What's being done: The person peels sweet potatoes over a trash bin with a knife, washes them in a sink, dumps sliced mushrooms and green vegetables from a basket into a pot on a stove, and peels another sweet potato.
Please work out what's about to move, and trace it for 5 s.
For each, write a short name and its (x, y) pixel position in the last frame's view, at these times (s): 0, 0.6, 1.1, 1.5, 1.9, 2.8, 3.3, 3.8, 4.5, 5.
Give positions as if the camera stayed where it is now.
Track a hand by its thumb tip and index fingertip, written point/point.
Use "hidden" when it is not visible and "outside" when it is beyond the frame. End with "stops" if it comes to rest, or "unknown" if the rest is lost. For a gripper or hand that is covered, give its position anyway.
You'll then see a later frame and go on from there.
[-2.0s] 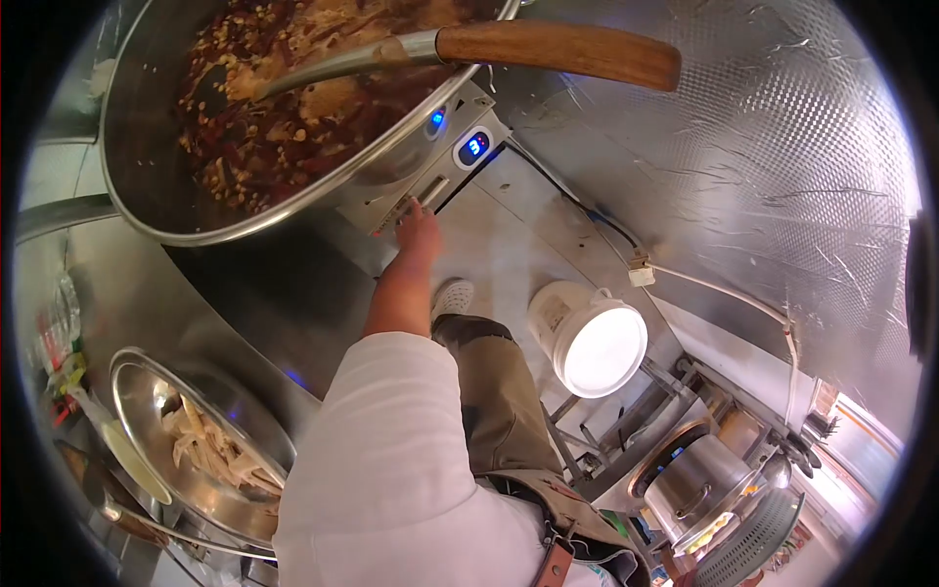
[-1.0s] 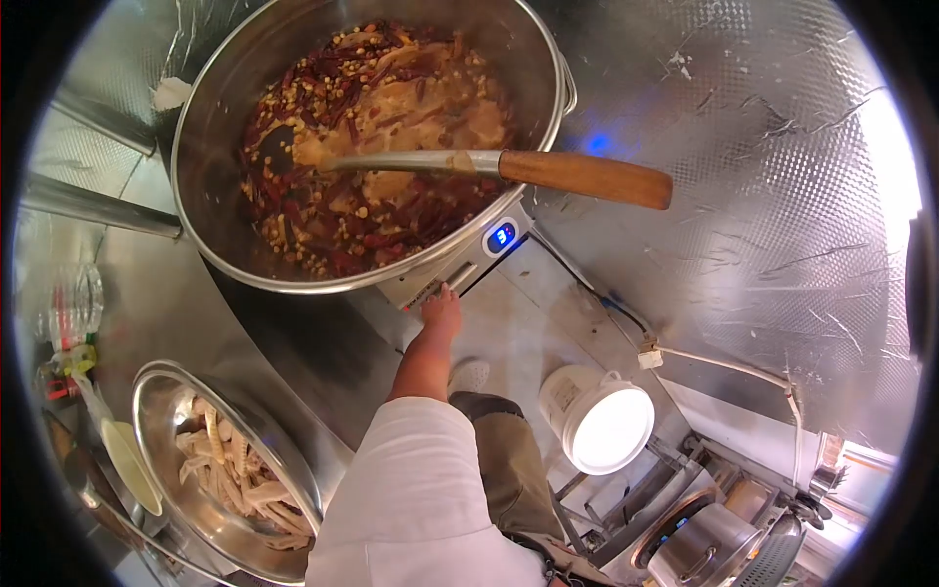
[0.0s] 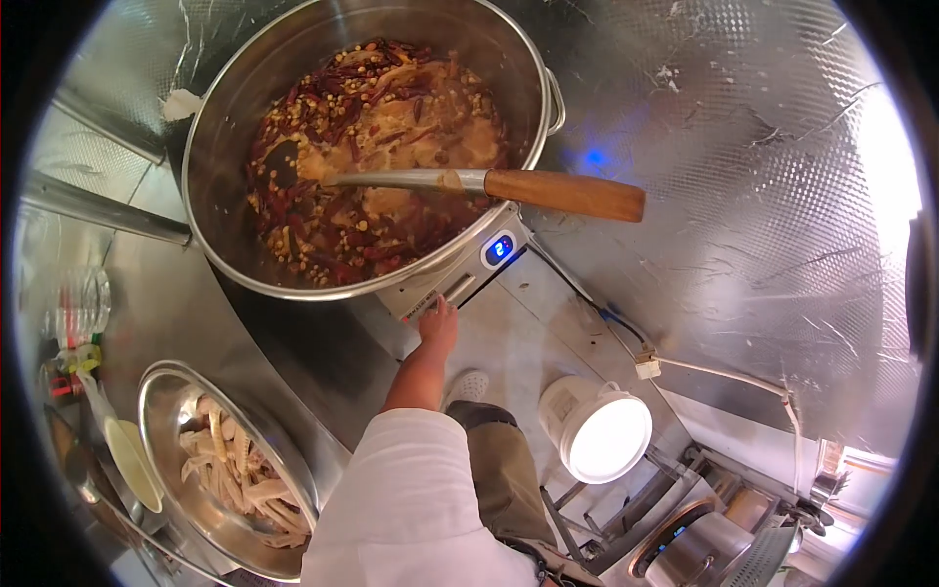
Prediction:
pale green plastic colander basket: hidden (727, 579) outside outside outside outside outside outside outside outside
sliced brown mushrooms: hidden (725, 569) outside (733, 584) outside outside outside outside outside (733, 560)
left hand: (451, 326)/(449, 311) (714, 575)/(709, 553) outside outside outside outside unknown
right hand: (653, 514)/(645, 497) outside outside outside outside outside outside/(743, 578) outside/(755, 573) outside/(738, 576) (708, 577)/(721, 565)

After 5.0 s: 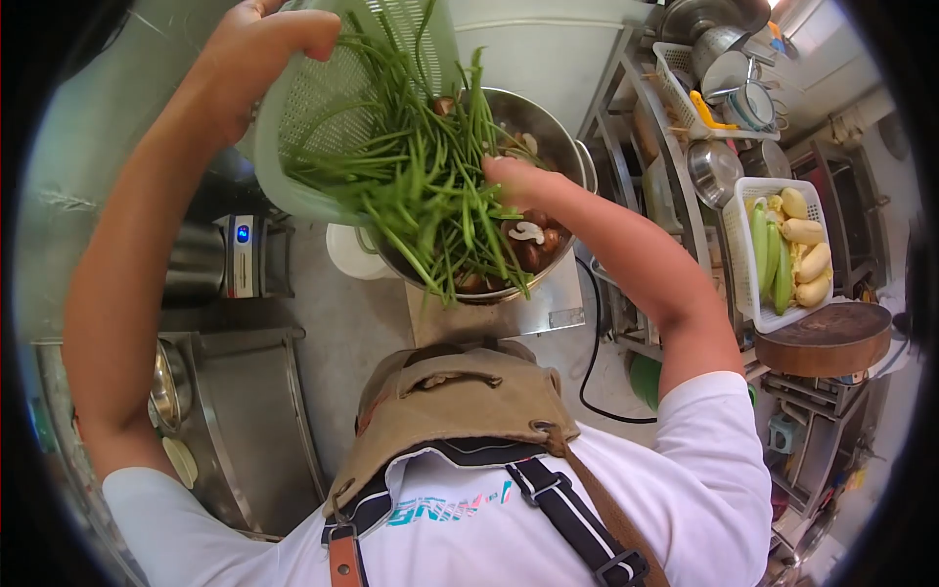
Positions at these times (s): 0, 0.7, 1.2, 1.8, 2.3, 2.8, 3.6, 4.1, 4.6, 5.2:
pale green plastic colander basket: (352, 103) (389, 39) (331, 49) (382, 88) (302, 163) (697, 472) (792, 532) (831, 521) (859, 479) hidden
bunch of long green beans: (418, 176) (461, 212) (472, 198) (489, 200) (507, 184) (507, 184) (507, 184) hidden hidden hidden
left hand: (322, 38)/outside (308, 79)/outside (240, 138)/outside (293, 267)/(201, 100) (245, 306)/(194, 303) outside/(495, 555) (792, 520)/(799, 503) (834, 516)/(841, 498) (860, 480)/(866, 460) unknown
right hand: (491, 207)/(495, 177) (444, 127)/(456, 122) (450, 220)/(445, 185) (516, 197)/(524, 199) (535, 478)/(545, 471) (576, 546)/(567, 540) (686, 581)/(682, 580) (784, 553)/(784, 552) (843, 486)/(843, 486) unknown

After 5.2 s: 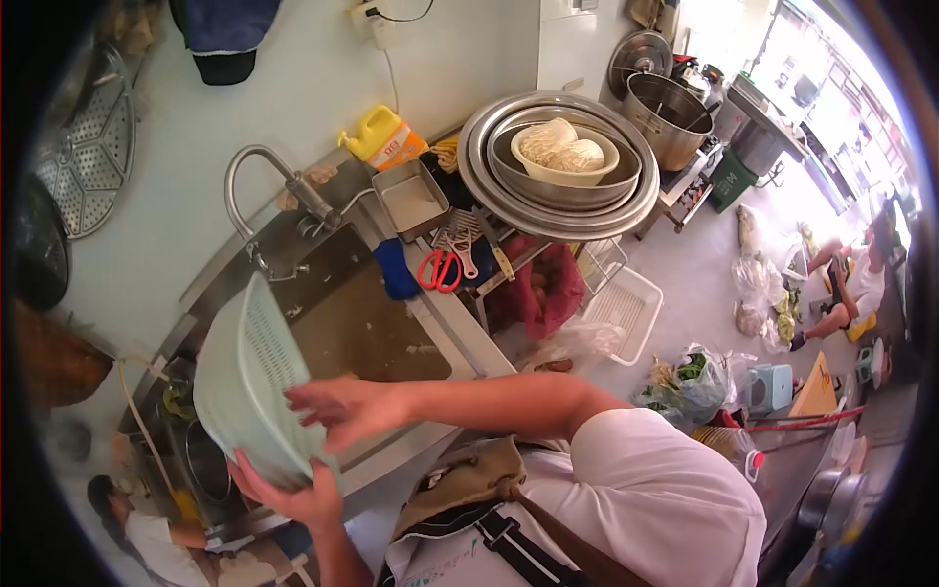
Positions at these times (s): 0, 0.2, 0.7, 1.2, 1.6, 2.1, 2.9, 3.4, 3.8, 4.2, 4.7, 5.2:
pale green plastic colander basket: (257, 384) (344, 249) (556, 94) (557, 132) (594, 134) stops
large rough sweet potato: (557, 364) (557, 364) (557, 364) (557, 364) (557, 364) (557, 364) (557, 364) (557, 364) (561, 362) (566, 376) (604, 414) (648, 437)
left hand: (305, 457)/(235, 453) (411, 391)/(304, 347) (370, 459)/(368, 459) (400, 499)/(401, 500) (388, 536)/(392, 536) (383, 544)/(399, 561) (545, 444)/(546, 447) (556, 380)/(553, 372) (561, 368)/(555, 365) (561, 376)/(562, 382) (596, 414)/(598, 423) (648, 445)/(644, 438)
right hand: (324, 433)/(288, 390) (314, 328)/(308, 300) (593, 79)/(575, 58) (565, 145)/(544, 125) (434, 215)/(431, 194) (447, 385)/(459, 382) (591, 481)/(592, 479) (555, 465)/(552, 466) (573, 461)/(569, 460) (567, 460)/(562, 461) (620, 414)/(612, 412) (662, 439)/(653, 437)

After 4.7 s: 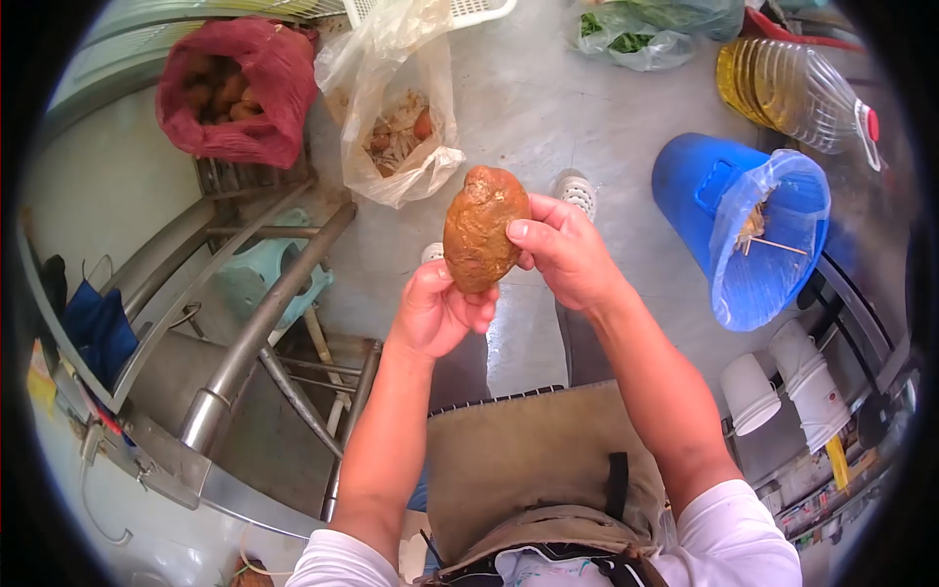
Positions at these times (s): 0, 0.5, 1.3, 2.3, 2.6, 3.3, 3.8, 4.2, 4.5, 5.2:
large rough sweet potato: (483, 227) (686, 297) (167, 572) hidden (802, 521) (789, 326) (796, 326) (796, 316) (799, 318) (827, 339)
knife with pale handle: hidden hidden hidden outside (816, 435) (806, 360) (796, 346) (791, 332) (796, 324) (813, 327)
left hand: (446, 268)/(488, 258) (665, 362)/(643, 311) outside/(186, 569) unknown
right hand: (512, 224)/(491, 216) (721, 298)/(683, 283) (87, 482)/(77, 448) outside (777, 477)/(780, 469) (805, 390)/(794, 391) (796, 374)/(787, 379) (794, 355)/(784, 362) (801, 348)/(786, 356) (817, 356)/(799, 381)

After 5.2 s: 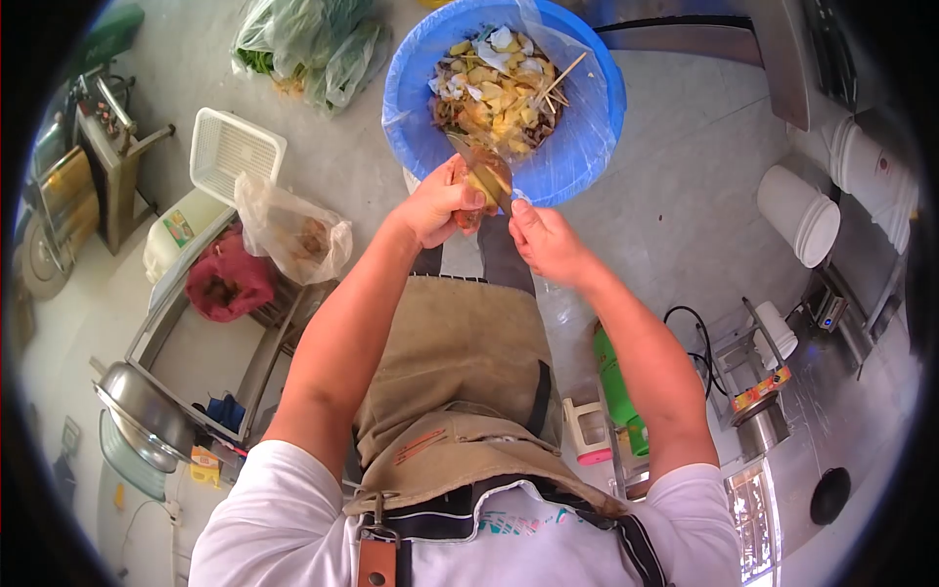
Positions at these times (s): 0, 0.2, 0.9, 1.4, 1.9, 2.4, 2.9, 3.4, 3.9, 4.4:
large rough sweet potato: (481, 185) (482, 184) (491, 163) (496, 154) (497, 151) (476, 168) (479, 164) (480, 159) (475, 83) (475, 83)
knife with pale handle: (487, 179) (491, 181) (493, 159) (499, 152) (512, 150) (509, 136) (517, 146) (529, 177) (501, 184) (396, 271)
left hand: (487, 194)/(491, 168) (495, 192)/(494, 167) (496, 184)/(498, 174) (504, 153)/(494, 162) (496, 160)/(493, 168) (452, 177)/(470, 170) (459, 182)/(472, 170) (475, 174)/(477, 174) (377, 247)/(385, 257) (316, 243)/(317, 239)
right hand: (519, 201)/(524, 245) (514, 213)/(532, 228) (517, 192)/(530, 203) (522, 177)/(529, 190) (517, 168)/(527, 179) (533, 152)/(537, 190) (535, 171)/(537, 200) (529, 194)/(535, 210) (511, 206)/(512, 226) (395, 287)/(403, 296)

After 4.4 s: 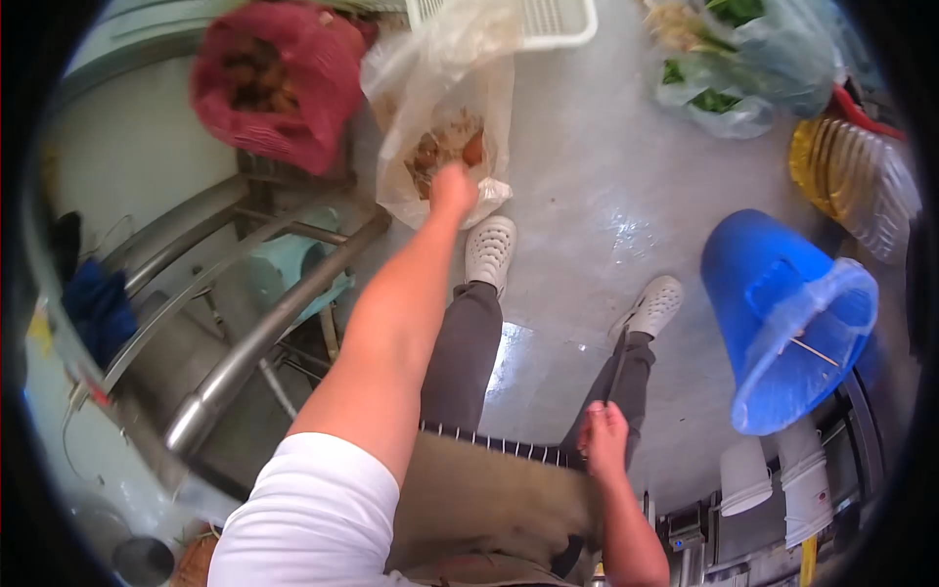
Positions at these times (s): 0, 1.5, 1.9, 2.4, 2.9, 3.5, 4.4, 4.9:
smaller smooth sweet potato: (474, 148) (786, 456) (802, 455) (795, 454) (795, 462) (787, 451) (793, 436) (784, 428)
knife with pale handle: (612, 384) (851, 448) (841, 449) (836, 457) (840, 449) (831, 454) (818, 448) (798, 465)
left hand: (464, 179)/(465, 173) (796, 489)/(836, 453) (817, 498)/(819, 466) (832, 444)/(818, 463) (832, 454)/(813, 468) (812, 481)/(808, 452) (813, 476)/(818, 441) (797, 473)/(797, 452)
right hand: (594, 402)/(589, 416) (825, 486)/(822, 463) (823, 474)/(818, 460) (810, 490)/(815, 472) (810, 486)/(812, 468) (817, 476)/(808, 464) (806, 472)/(790, 474) (793, 486)/(789, 488)

